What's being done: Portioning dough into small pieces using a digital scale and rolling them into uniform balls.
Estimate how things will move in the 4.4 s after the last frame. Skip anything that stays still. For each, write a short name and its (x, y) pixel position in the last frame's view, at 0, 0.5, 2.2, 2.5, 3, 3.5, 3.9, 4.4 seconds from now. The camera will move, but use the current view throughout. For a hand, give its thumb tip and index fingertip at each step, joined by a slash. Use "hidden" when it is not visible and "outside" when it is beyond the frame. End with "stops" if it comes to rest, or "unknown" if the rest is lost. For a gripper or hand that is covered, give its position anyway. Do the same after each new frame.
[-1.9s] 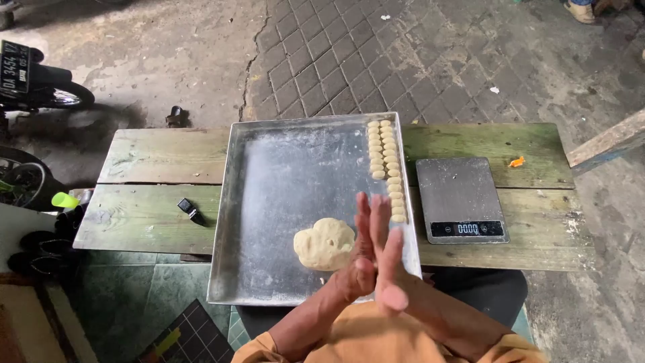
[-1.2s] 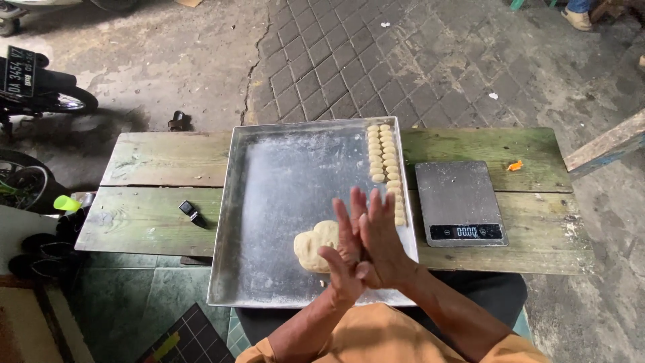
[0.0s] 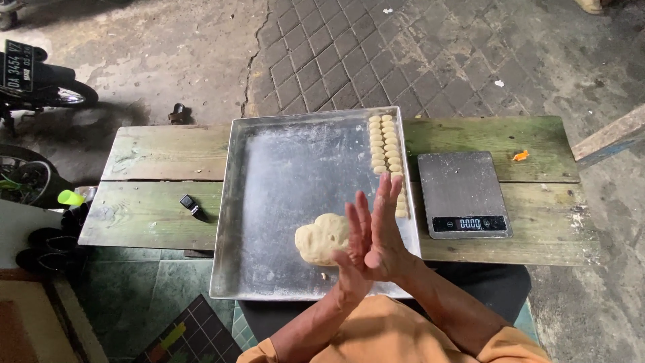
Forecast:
left hand: (336, 234)/(342, 194) (318, 251)/(341, 195) (339, 260)/(340, 204) (325, 219)/(336, 180) (331, 213)/(342, 181) (315, 236)/(333, 190) (336, 217)/(344, 185) (326, 238)/(342, 192)
right hand: (354, 263)/(382, 199) (367, 266)/(375, 201) (360, 265)/(358, 205) (339, 301)/(327, 233) (339, 299)/(334, 221) (346, 289)/(339, 224) (359, 294)/(345, 233) (338, 287)/(336, 225)

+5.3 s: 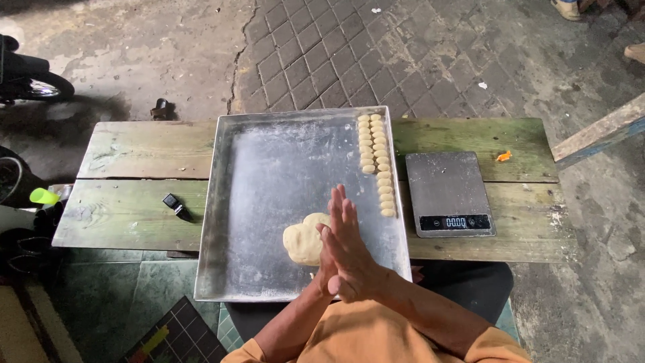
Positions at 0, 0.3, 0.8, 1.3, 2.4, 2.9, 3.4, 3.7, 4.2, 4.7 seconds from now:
left hand: (324, 245)/(327, 197) (297, 235)/(313, 192) (296, 239)/(315, 197) (283, 245)/(297, 198) (306, 227)/(320, 187) (286, 218)/(307, 181) (293, 225)/(319, 184) (297, 217)/(319, 178) (307, 218)/(323, 185) (313, 225)/(339, 185)
right hand: (339, 286)/(331, 217) (342, 263)/(343, 216) (342, 257)/(339, 209) (329, 263)/(330, 213) (311, 270)/(308, 205) (308, 291)/(302, 229) (323, 268)/(322, 204) (325, 299)/(312, 225) (311, 296)/(299, 246) (318, 269)/(305, 214)

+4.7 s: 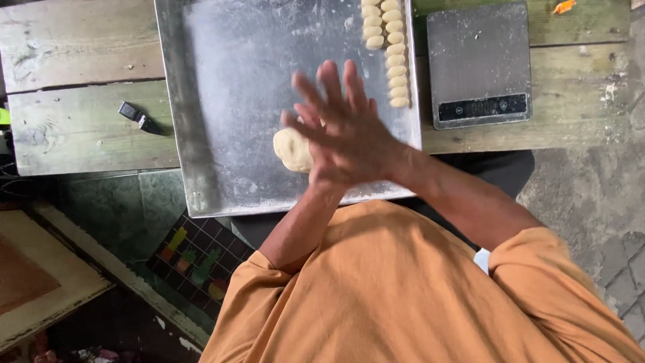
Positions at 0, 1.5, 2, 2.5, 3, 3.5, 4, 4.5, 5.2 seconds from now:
small rough dough piece: hidden hidden hidden hidden hidden (348, 147) (354, 150) (414, 147) (489, 64)
left hand: (301, 130)/(333, 67) (265, 147)/(279, 110) (252, 156)/(266, 119) (297, 151)/(298, 119) (335, 168)/(336, 135) (344, 161)/(342, 135) (343, 157)/(346, 136) (346, 162)/(342, 136) (330, 159)/(323, 135)
right hand: (314, 188)/(287, 121) (376, 68)/(379, 56) (376, 58)/(377, 52) (352, 120)/(353, 108) (336, 151)/(337, 135) (346, 150)/(343, 138) (350, 155)/(354, 150) (422, 148)/(416, 141) (495, 59)/(493, 62)

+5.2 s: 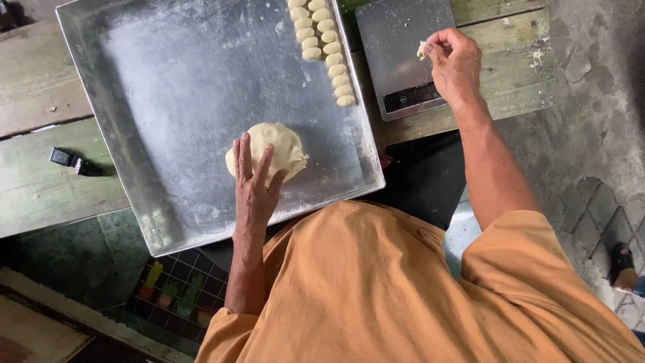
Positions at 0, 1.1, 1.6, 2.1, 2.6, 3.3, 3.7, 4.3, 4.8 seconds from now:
small rough dough piece: (422, 49) (404, 46) stops
tiny dough scrap: hidden hidden hidden hidden (363, 139) (410, 51) hidden hidden hidden
left hand: (285, 169)/(273, 147) (292, 175)/(291, 145) (297, 172)/(285, 141) (299, 159)/(295, 145) (295, 163)/(292, 146) (287, 169)/(282, 152) (283, 168)/(278, 151) stops
right hand: (426, 44)/(425, 47) (304, 160)/(300, 149) (294, 157)/(293, 143) (306, 157)/(307, 153) (366, 144)/(363, 134) (415, 50)/(415, 51) (444, 44)/(429, 34) (470, 44)/(458, 39) (463, 42)/(455, 37)

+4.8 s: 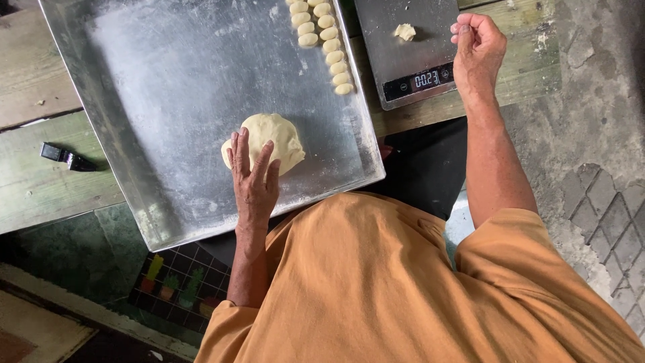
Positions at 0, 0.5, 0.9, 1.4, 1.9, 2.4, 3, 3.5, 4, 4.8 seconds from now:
left hand: (276, 160)/(273, 144) (276, 161)/(274, 144) (278, 162)/(276, 146) (271, 135)/(278, 96) (265, 175)/(280, 125) (266, 185)/(272, 127) (227, 174)/(235, 105) (242, 174)/(245, 105) (245, 172)/(245, 100) (231, 191)/(237, 113)
right hand: (465, 25)/(456, 20) (428, 29)/(429, 17) (404, 37)/(399, 18) (304, 156)/(301, 150) (275, 136)/(268, 72) (292, 180)/(269, 85) (290, 226)/(256, 146) (290, 258)/(244, 191) (292, 270)/(246, 205) (296, 223)/(259, 140)

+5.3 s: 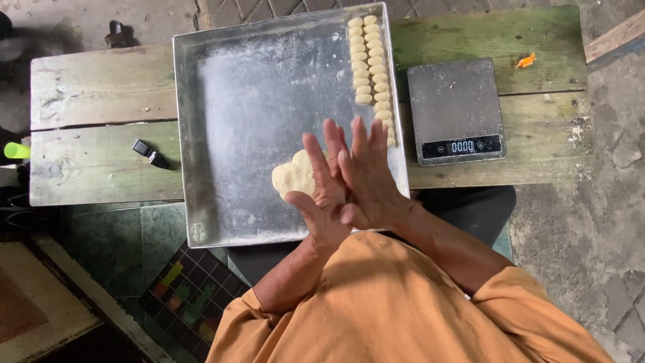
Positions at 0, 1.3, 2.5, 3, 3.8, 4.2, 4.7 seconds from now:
left hand: (288, 196)/(309, 138) (301, 194)/(325, 139) (304, 166)/(325, 112) (274, 171)/(298, 106) (269, 157)/(291, 98) (277, 172)/(299, 107) (277, 173)/(303, 95)
right hand: (337, 222)/(335, 151) (348, 209)/(340, 141) (348, 288)/(319, 222) (326, 256)/(294, 189) (322, 219)/(311, 152) (332, 190)/(333, 117) (330, 221)/(336, 133)

